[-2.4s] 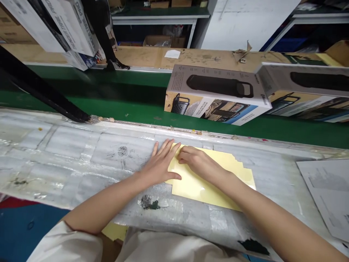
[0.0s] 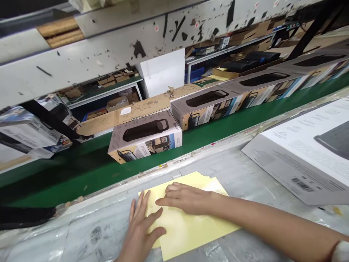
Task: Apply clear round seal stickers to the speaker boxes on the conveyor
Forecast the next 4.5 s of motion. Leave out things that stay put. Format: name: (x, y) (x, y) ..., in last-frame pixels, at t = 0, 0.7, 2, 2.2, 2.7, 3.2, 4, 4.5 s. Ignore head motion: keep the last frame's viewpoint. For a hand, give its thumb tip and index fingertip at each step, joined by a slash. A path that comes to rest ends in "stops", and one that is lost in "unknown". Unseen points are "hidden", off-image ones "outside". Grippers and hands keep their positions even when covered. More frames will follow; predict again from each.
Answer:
printed speaker box: (145, 136) (146, 138) (140, 140) (136, 140) (129, 136) (129, 136) (120, 144) (118, 146)
stack of yellow sticker sheets: (188, 215) (182, 199) stops
clear round seal sticker: hidden (149, 126) (159, 113) (162, 116) (171, 119) (171, 114) (150, 123) hidden
left hand: (159, 226)/(161, 210) (135, 124)/(136, 119) (141, 120)/(136, 123) (153, 114)/(155, 114) (171, 124)/(175, 111) (170, 116)/(168, 117) (151, 122)/(151, 122) (149, 123)/(149, 123)
right hand: (171, 201)/(155, 203) (149, 124)/(149, 105) (156, 115)/(158, 112) (162, 119)/(165, 116) (173, 117)/(172, 119) (169, 115)/(174, 114) (144, 127)/(152, 120) (143, 132)/(144, 125)

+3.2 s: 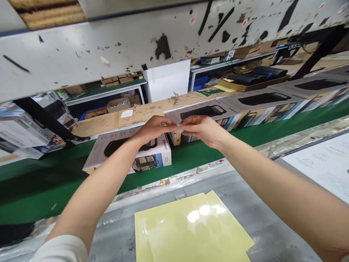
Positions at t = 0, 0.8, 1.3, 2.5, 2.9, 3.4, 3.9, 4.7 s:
printed speaker box: (128, 151) (118, 153) (115, 154) (86, 161) stops
clear round seal sticker: (179, 126) (153, 131) hidden hidden hidden hidden hidden hidden
left hand: (179, 127)/(176, 127) (154, 130)/(154, 130) (152, 130)/(152, 130) (170, 220)/(172, 209) (171, 226)/(174, 216) (171, 227)/(175, 217) (170, 226)/(170, 206) (165, 226)/(159, 202)
right hand: (178, 127)/(183, 125) (147, 135)/(156, 128) (146, 141)/(147, 132) (197, 242)/(189, 251) (191, 241)/(190, 255) (191, 250)/outside (186, 227)/(167, 214) (183, 230)/(165, 227)

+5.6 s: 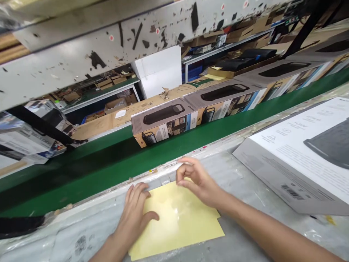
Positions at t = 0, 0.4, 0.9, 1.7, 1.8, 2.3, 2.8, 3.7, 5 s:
printed speaker box: (165, 122) (161, 121) (151, 134) (140, 140) (137, 140) (130, 145) (135, 143) (140, 141) (133, 144)
stack of yellow sticker sheets: (174, 218) (171, 209) (171, 209) (171, 209) (171, 209) (171, 209) (171, 209) (171, 214) (171, 210)
clear round seal sticker: (176, 180) (170, 136) (144, 129) (143, 122) (129, 124) (108, 139) (111, 139) hidden hidden
left hand: (153, 203)/(150, 194) (159, 132)/(160, 120) (152, 147)/(150, 135) (131, 141)/(127, 134) (120, 138)/(112, 132) (115, 146)/(117, 140) (113, 147)/(115, 141) (114, 148)/(112, 144) (167, 205)/(172, 204)
right hand: (178, 181)/(175, 163) (172, 135)/(172, 119) (153, 141)/(144, 131) (141, 127)/(140, 115) (129, 128)/(129, 122) (107, 144)/(108, 136) (113, 139)/(109, 137) (169, 195)/(164, 196) (188, 205)/(177, 192)

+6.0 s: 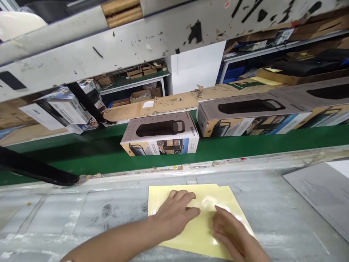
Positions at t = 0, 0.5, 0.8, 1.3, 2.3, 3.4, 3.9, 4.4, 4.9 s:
printed speaker box: (160, 135) (162, 137) (166, 141) (163, 141) (148, 138) (140, 137) (138, 138) (134, 137) (135, 142)
stack of yellow sticker sheets: (196, 218) (193, 209) stops
clear round seal sticker: (210, 205) hidden hidden hidden (187, 124) (175, 122) (171, 125) hidden hidden
left hand: (188, 212)/(196, 213) (150, 115)/(152, 116) (149, 120)/(151, 123) (146, 121)/(148, 123) (159, 117)/(162, 116) (172, 123)/(177, 120) (167, 123)/(173, 120) (164, 123)/(170, 120) (169, 126)/(171, 124)
right hand: (222, 226)/(214, 206) (175, 130)/(179, 108) (152, 120)/(150, 103) (153, 120)/(147, 106) (187, 123)/(190, 122) (172, 126)/(176, 119) (169, 129)/(173, 121) (179, 135)/(166, 124) (187, 171)/(174, 157)

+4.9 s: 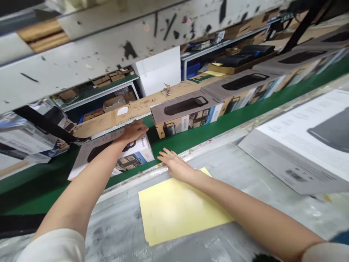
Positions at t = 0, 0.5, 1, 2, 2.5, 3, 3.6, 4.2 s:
printed speaker box: (112, 155) (99, 158) (74, 168) stops
stack of yellow sticker sheets: (183, 207) (180, 201) (189, 205) (188, 205) (195, 185) (180, 205) (189, 206) (188, 207)
left hand: (145, 129)/(147, 127) (131, 129)/(130, 122) (168, 205)/(165, 186) (168, 203)/(165, 185) (186, 182)/(180, 163) (166, 202)/(170, 195) (165, 208)/(177, 210) (168, 208)/(177, 208)
right hand: (171, 166)/(157, 157) (228, 220)/(216, 208) (177, 189)/(175, 195) (174, 191)/(171, 195) (176, 179)/(169, 191) (183, 177)/(184, 175) (187, 188)/(167, 186) (191, 185)/(169, 191)

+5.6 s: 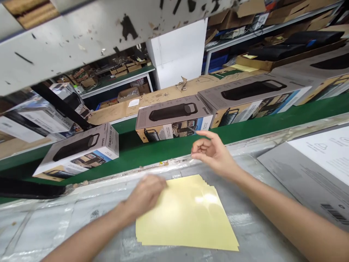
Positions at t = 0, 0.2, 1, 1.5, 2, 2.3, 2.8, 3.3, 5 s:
printed speaker box: (174, 119) (171, 118) (167, 121) (157, 128) (155, 130) (157, 130) (157, 128) hidden (145, 133)
stack of yellow sticker sheets: (184, 213) (184, 213) (184, 213) (184, 213) (184, 213) (184, 213) (184, 213) (178, 209) (178, 205)
clear round seal sticker: (191, 157) (173, 132) (145, 124) (129, 119) (123, 130) hidden hidden hidden hidden
left hand: (161, 183)/(169, 184) (164, 134)/(161, 123) (162, 130)/(159, 122) (141, 134)/(136, 129) (133, 139)/(132, 129) (132, 139)/(132, 130) (131, 138)/(120, 133) unknown
right hand: (190, 153)/(193, 133) (178, 131)/(172, 119) (165, 124)/(162, 105) (128, 120)/(132, 117) (123, 134)/(124, 126) (129, 130)/(126, 125) (128, 132)/(123, 134) (190, 196)/(185, 197) (211, 231)/(192, 212)

